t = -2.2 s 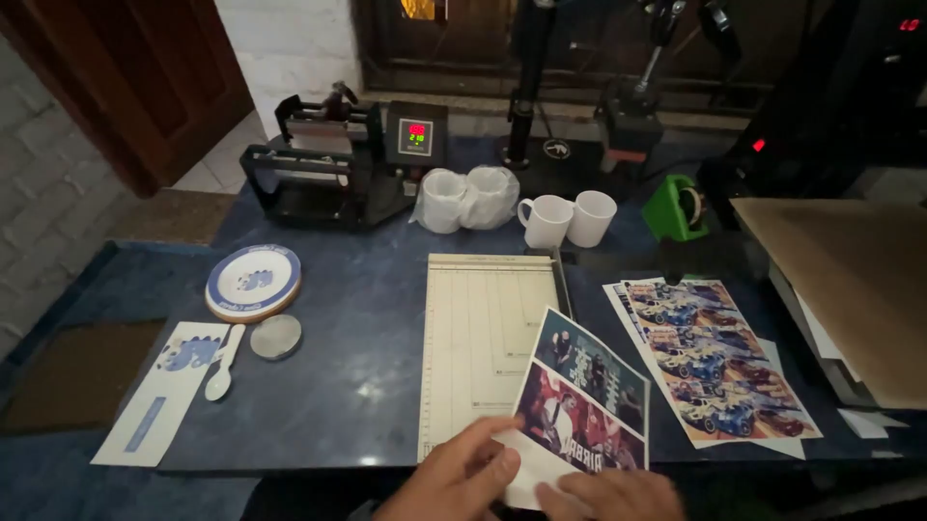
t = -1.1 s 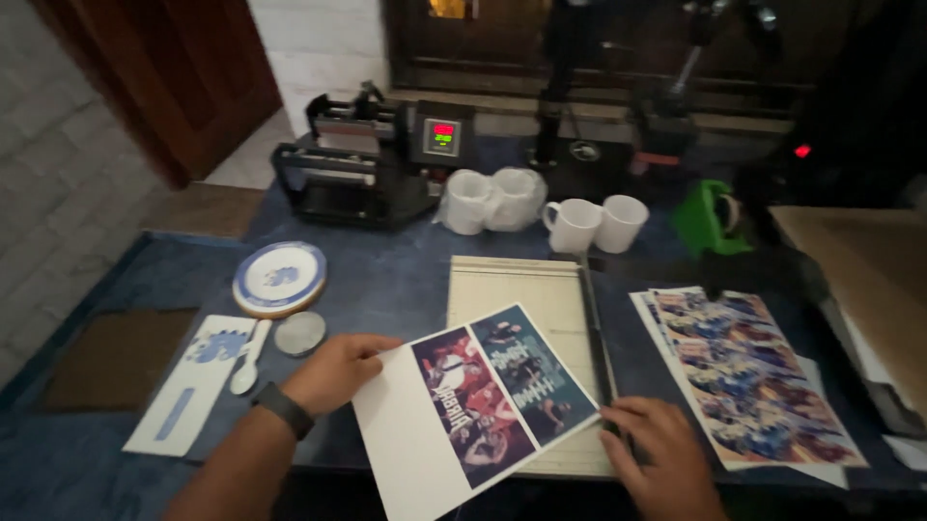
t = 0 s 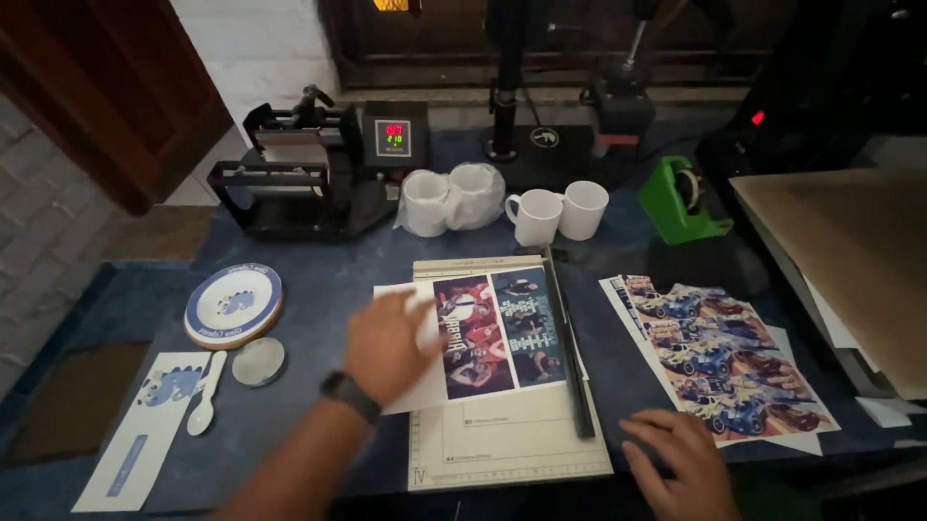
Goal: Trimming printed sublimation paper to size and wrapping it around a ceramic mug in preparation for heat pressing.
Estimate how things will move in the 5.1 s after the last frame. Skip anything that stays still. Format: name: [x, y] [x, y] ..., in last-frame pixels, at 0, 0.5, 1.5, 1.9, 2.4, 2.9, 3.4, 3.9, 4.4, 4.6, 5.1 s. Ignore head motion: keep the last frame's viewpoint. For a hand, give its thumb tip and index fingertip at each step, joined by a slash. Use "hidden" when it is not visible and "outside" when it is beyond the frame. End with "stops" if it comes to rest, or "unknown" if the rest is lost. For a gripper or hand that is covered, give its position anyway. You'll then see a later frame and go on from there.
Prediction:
printed sublimation paper sheet: [471, 336] [488, 328] stops
black paper cutter blade arm: [652, 260] [652, 260] [634, 266] [632, 274] [634, 274] [633, 287] [633, 287] [633, 293] [627, 305] [625, 327] [613, 391]
left hand: [447, 334]/[434, 298] [469, 348]/[459, 318] [474, 353]/[464, 325] stops
right hand: [627, 446]/[620, 419] [704, 363]/[692, 339] [724, 247]/[692, 271] [725, 262]/[693, 283] [717, 273]/[695, 297] [724, 299]/[687, 318] [707, 298]/[686, 316] [709, 306]/[690, 335] [718, 349]/[701, 371] [713, 417]/[669, 421] outside

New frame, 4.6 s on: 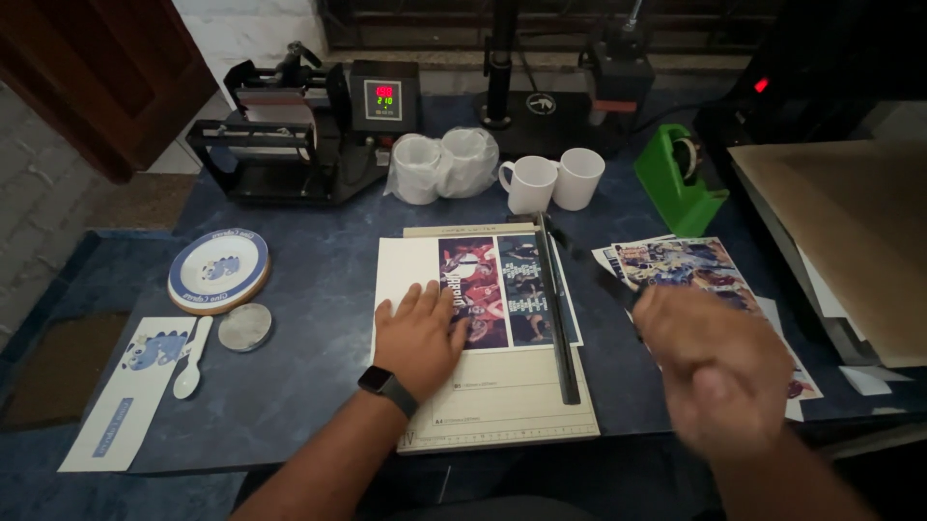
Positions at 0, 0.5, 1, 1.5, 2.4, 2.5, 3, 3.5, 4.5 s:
printed sublimation paper sheet: [475, 292] [475, 293] [476, 293] [475, 294] [476, 297] [479, 298] [532, 303] [531, 293] [532, 292]
black paper cutter blade arm: [616, 287] [602, 353] [595, 371] [604, 329] [620, 204] [622, 203] [635, 207] [645, 212] [644, 213]
left hand: [465, 321]/[450, 290] [467, 320]/[449, 293] [468, 321]/[449, 293] [468, 322]/[450, 296] [461, 327]/[450, 297] [462, 331]/[455, 301] [494, 331]/[487, 301] [498, 321]/[488, 289] [503, 322]/[491, 290]
right hand: [702, 372]/[657, 379] [630, 498]/[629, 510] outside [632, 408]/[618, 406] [687, 149]/[674, 133] [678, 148]/[673, 136] [679, 167]/[672, 162] [684, 158]/[669, 180] [686, 160]/[668, 179]

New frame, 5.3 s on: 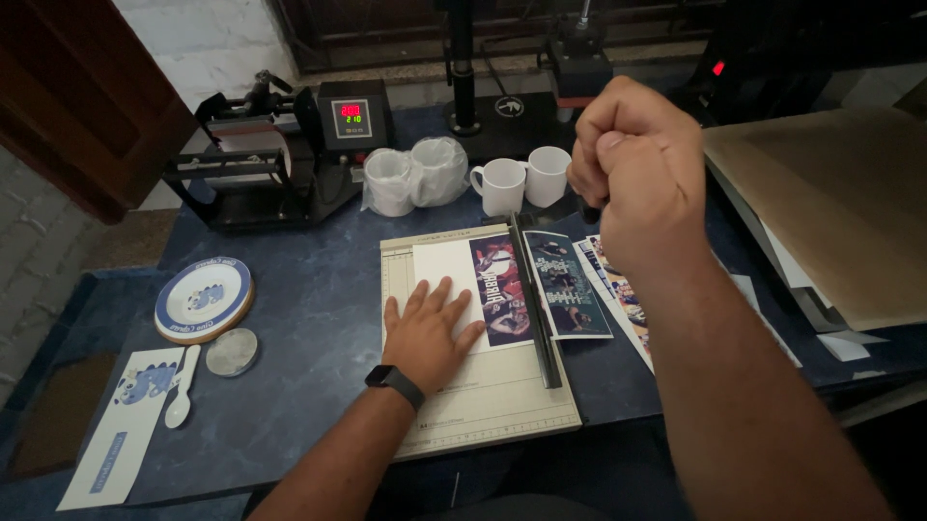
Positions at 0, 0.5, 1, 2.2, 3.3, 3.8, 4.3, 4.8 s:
printed sublimation paper sheet: [505, 291] [506, 291] [506, 291] [480, 294] stops
black paper cutter blade arm: [571, 205] [572, 205] [572, 205] [565, 341] [572, 284] [571, 191] stops
right hand: [603, 151]/[592, 169] [602, 145]/[590, 168] [602, 150]/[593, 171] [628, 517]/[609, 503] [636, 372]/[618, 388] [606, 139]/[592, 119] [609, 130]/[595, 134] [609, 130]/[596, 137]

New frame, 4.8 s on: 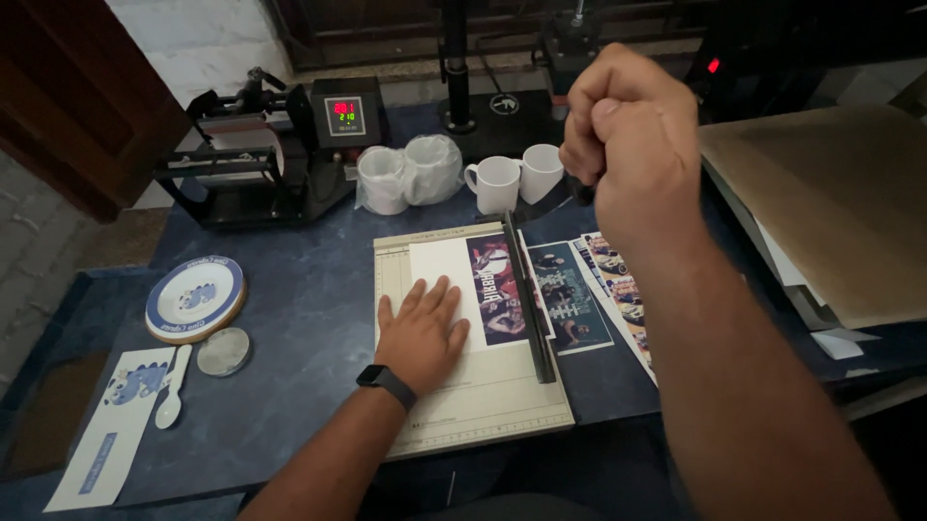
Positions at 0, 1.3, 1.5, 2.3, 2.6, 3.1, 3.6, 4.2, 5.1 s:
printed sublimation paper sheet: [477, 291] [477, 291] [477, 291] [478, 291] [478, 293] [476, 293] [476, 293] [476, 294] [522, 292]
black paper cutter blade arm: [566, 195] [569, 195] [568, 196] [564, 284] [564, 330] [564, 369] [561, 316] [559, 195] [564, 196]
left hand: [464, 321]/[457, 288] [465, 321]/[458, 289] [465, 320]/[458, 288] [465, 322]/[458, 290] [464, 322]/[458, 291] [464, 324]/[458, 292] [465, 323]/[458, 290] [464, 323]/[459, 293] [490, 317]/[485, 275]
right hand: [601, 129]/[587, 136] [598, 124]/[587, 137] [599, 124]/[585, 137] [622, 361]/[614, 389] [617, 478]/[613, 490] outside/[592, 520] [626, 484]/[600, 472] [598, 127]/[583, 133] [592, 131]/[579, 150]

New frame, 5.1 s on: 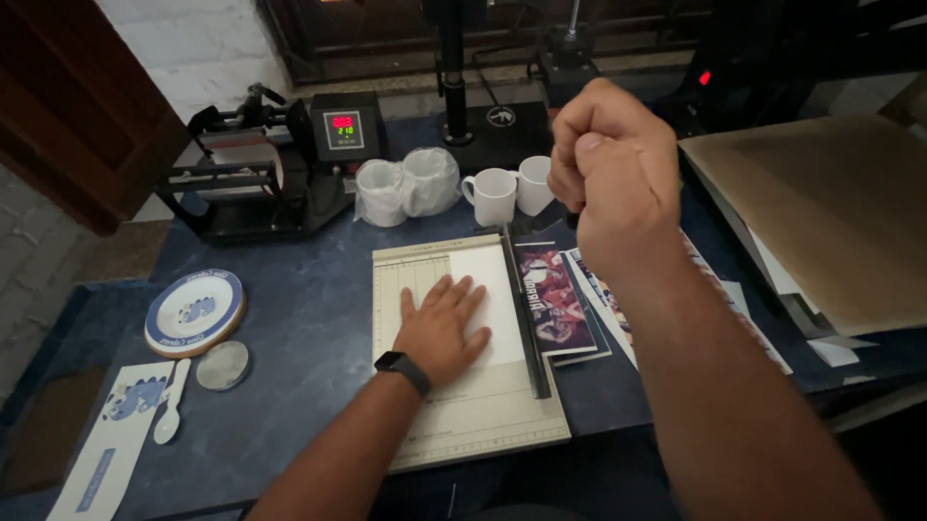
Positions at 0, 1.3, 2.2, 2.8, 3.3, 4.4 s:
printed sublimation paper sheet: [519, 304] [531, 300] [530, 299] [529, 300] [528, 300] [493, 303]
black paper cutter blade arm: [556, 214] [557, 216] [557, 214] [556, 213] [554, 215] [555, 365]
right hand: [582, 152]/[570, 170] [580, 155]/[566, 178] [581, 149]/[565, 175] [580, 151]/[563, 174] [577, 161]/[569, 187] outside

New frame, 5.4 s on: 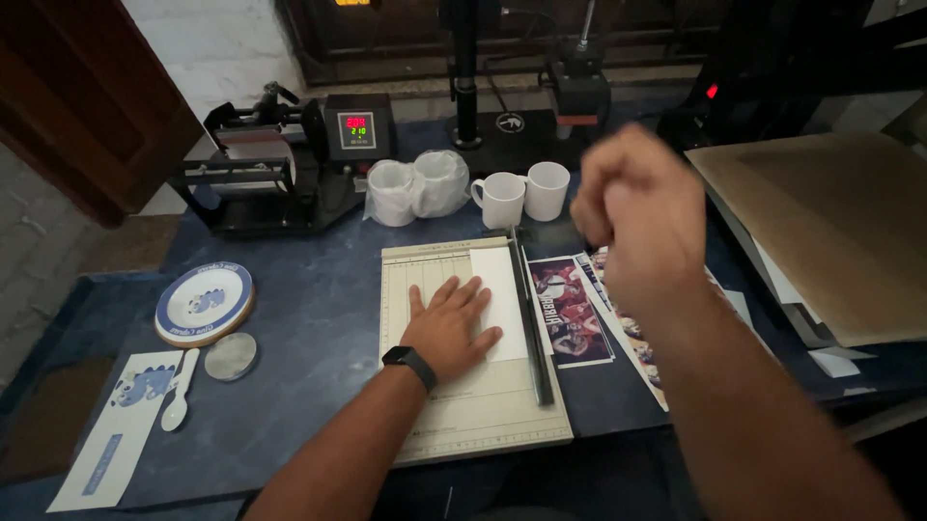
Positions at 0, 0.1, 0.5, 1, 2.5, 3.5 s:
printed sublimation paper sheet: [500, 302] [499, 302] [481, 320] [411, 360] [430, 447] [497, 444]
black paper cutter blade arm: [569, 232] [568, 226] [584, 214] stops
left hand: [498, 329]/[488, 293] [497, 331]/[487, 295] [486, 320]/[455, 300] [407, 355]/[369, 318] [416, 460]/[422, 446] [466, 430]/[507, 411]
right hand: [611, 188]/[592, 206] [601, 169]/[580, 176] [749, 250]/[732, 192] [548, 443]/[546, 446] [445, 455]/[433, 437] [527, 456]/[523, 433]

